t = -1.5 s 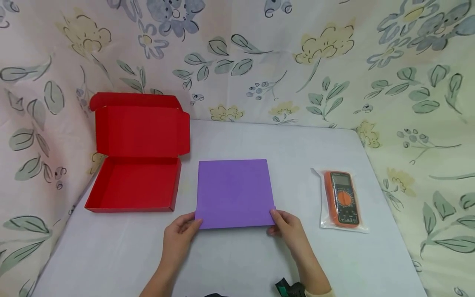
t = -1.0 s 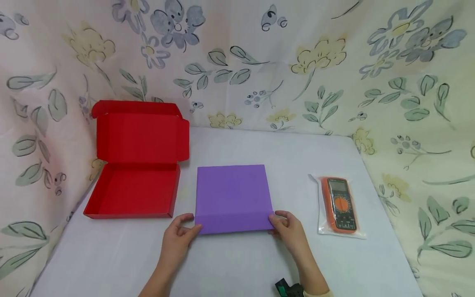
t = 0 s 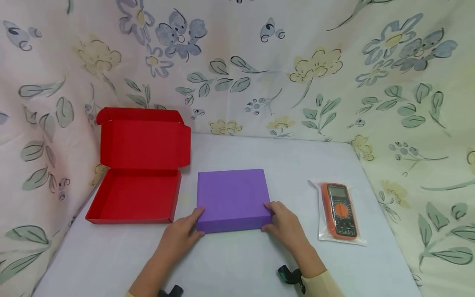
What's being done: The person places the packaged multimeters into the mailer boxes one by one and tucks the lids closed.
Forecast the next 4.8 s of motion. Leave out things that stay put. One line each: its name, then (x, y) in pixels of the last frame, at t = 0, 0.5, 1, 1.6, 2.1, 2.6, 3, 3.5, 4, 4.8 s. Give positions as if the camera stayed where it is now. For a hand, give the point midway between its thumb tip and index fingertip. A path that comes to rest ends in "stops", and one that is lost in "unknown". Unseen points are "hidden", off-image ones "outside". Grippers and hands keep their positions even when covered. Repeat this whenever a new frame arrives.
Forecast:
purple mailer box: (233, 199) (233, 198) (233, 195) (234, 192) (236, 170) (236, 170) (236, 170) (236, 170) (236, 170) hidden
red mailer box: (142, 170) (142, 170) (142, 170) (142, 170) (142, 170) (142, 170) (141, 170) (140, 196) (160, 217) (221, 207)
left hand: (201, 223) (202, 222) (202, 217) (202, 211) (205, 185) (192, 200) (165, 219) (175, 254) (194, 293) (240, 283)
right hand: (264, 219) (265, 214) (264, 213) (262, 209) (261, 185) (269, 212) (300, 222) (322, 222) (322, 223) (330, 231)

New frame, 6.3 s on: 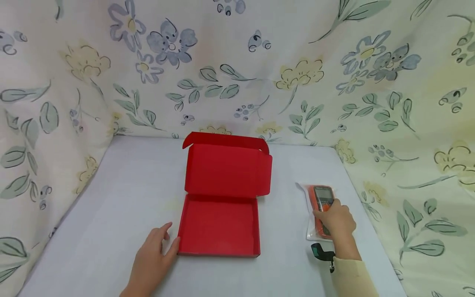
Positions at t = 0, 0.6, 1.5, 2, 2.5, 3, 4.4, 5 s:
orange multimeter in plastic bag: (322, 208) (323, 208) (312, 217) (305, 220) (288, 221) (269, 218) (218, 220) (216, 222)
right hand: (327, 210) (327, 211) (316, 219) (307, 220) (291, 221) (271, 219) (219, 224) (216, 226)

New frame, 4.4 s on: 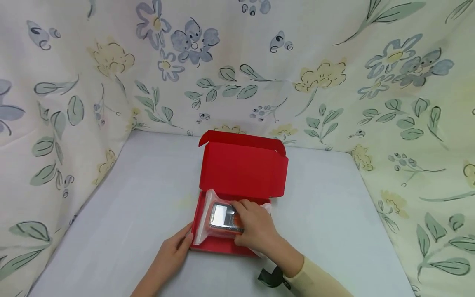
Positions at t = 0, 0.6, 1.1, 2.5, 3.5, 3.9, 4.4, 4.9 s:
right hand: (232, 224) (229, 225) (227, 224) (290, 173) (262, 182) (268, 165) (271, 159) (275, 163)

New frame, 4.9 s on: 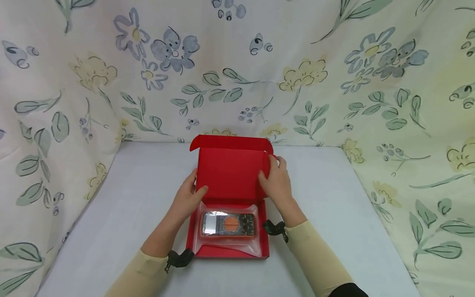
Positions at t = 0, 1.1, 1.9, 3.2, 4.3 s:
red mailer box: (230, 196) (230, 197) (229, 208) (226, 229) (227, 233)
left hand: (202, 177) (202, 180) (188, 202) (177, 226) (188, 241)
right hand: (265, 163) (260, 169) (273, 210) (273, 229) (263, 240)

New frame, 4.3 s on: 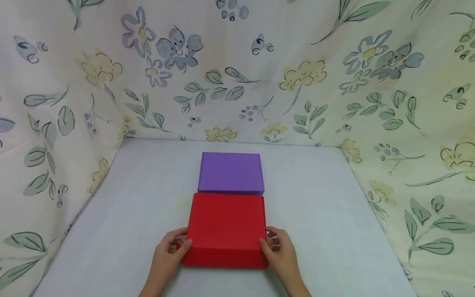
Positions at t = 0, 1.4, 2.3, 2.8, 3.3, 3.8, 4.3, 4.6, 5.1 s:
left hand: (189, 235) (188, 250) (189, 256) (187, 261) (187, 262) (190, 258) (193, 247) stops
right hand: (262, 235) (264, 253) (264, 257) (264, 255) (265, 259) (263, 257) (262, 244) stops

